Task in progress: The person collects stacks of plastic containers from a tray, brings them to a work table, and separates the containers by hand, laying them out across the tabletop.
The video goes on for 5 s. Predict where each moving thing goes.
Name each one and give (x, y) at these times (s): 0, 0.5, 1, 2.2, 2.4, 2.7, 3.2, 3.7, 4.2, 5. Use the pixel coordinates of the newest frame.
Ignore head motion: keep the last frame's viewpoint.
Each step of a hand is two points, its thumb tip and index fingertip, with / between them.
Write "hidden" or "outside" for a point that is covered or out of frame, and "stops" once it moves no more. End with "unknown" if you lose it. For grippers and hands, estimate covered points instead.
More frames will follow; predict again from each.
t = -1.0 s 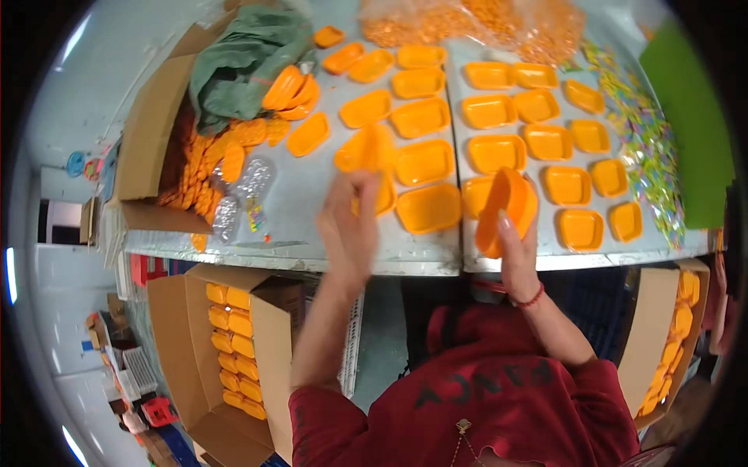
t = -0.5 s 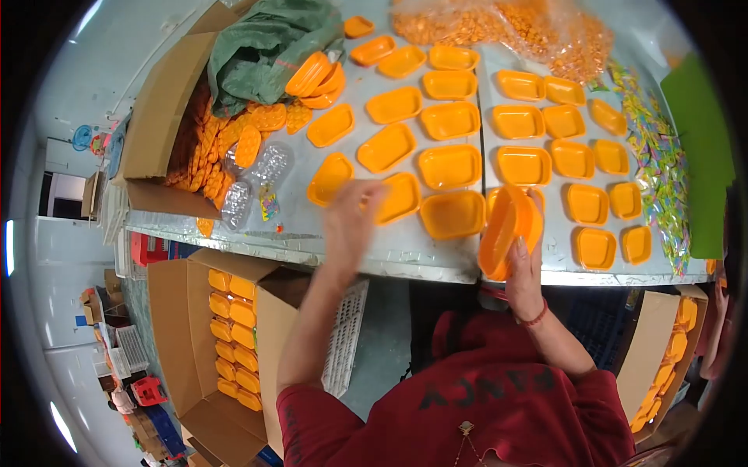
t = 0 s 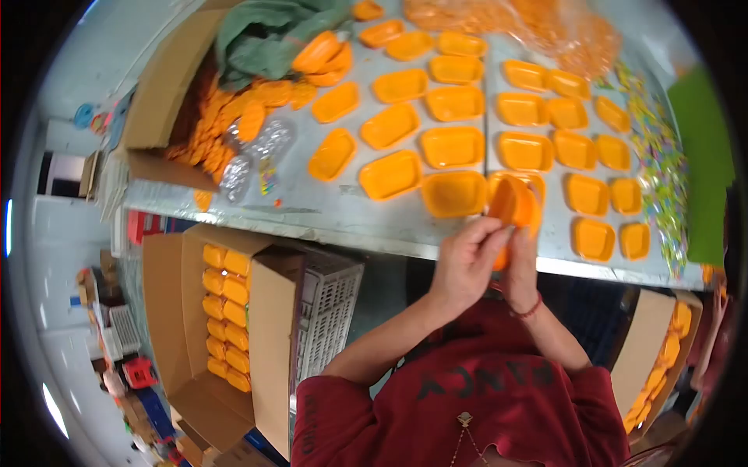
stack of orange plastic trays: (512, 216) (523, 225) (520, 223) (494, 214) (487, 217) (414, 128) (311, 48) (312, 47) (310, 41) (305, 45)
left hand: (497, 235)/(502, 229) (499, 234)/(505, 224) (503, 235)/(506, 233) (389, 210)/(390, 192) (494, 247)/(475, 193) (435, 136)/(409, 102) (325, 36)/(303, 33) (338, 63)/(309, 35) (346, 56)/(312, 33) (342, 92)/(323, 78)
right hand: (518, 230)/(515, 201) (513, 238)/(552, 190) (520, 236)/(548, 191) (508, 217)/(510, 185) (511, 226)/(500, 184) (482, 226)/(491, 182) (444, 259)/(442, 240) (444, 257)/(442, 241) (445, 257)/(442, 240) (457, 281)/(453, 265)

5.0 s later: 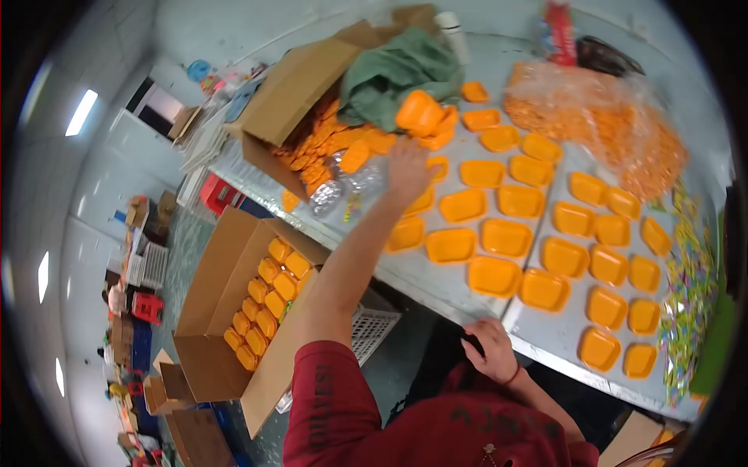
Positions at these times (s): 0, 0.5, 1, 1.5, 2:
handful of orange dimpled plastic inserts: hidden hidden (330, 117) (323, 118) (336, 136)
left hand: (437, 167)/(426, 150) (320, 145)/(297, 142) (338, 126)/(321, 121) (323, 123)/(313, 118) (345, 146)/(327, 132)
right hand: (470, 343)/(472, 329) (474, 325)/(471, 314) (486, 360)/(483, 347) (474, 324)/(471, 314) (470, 320)/(468, 309)

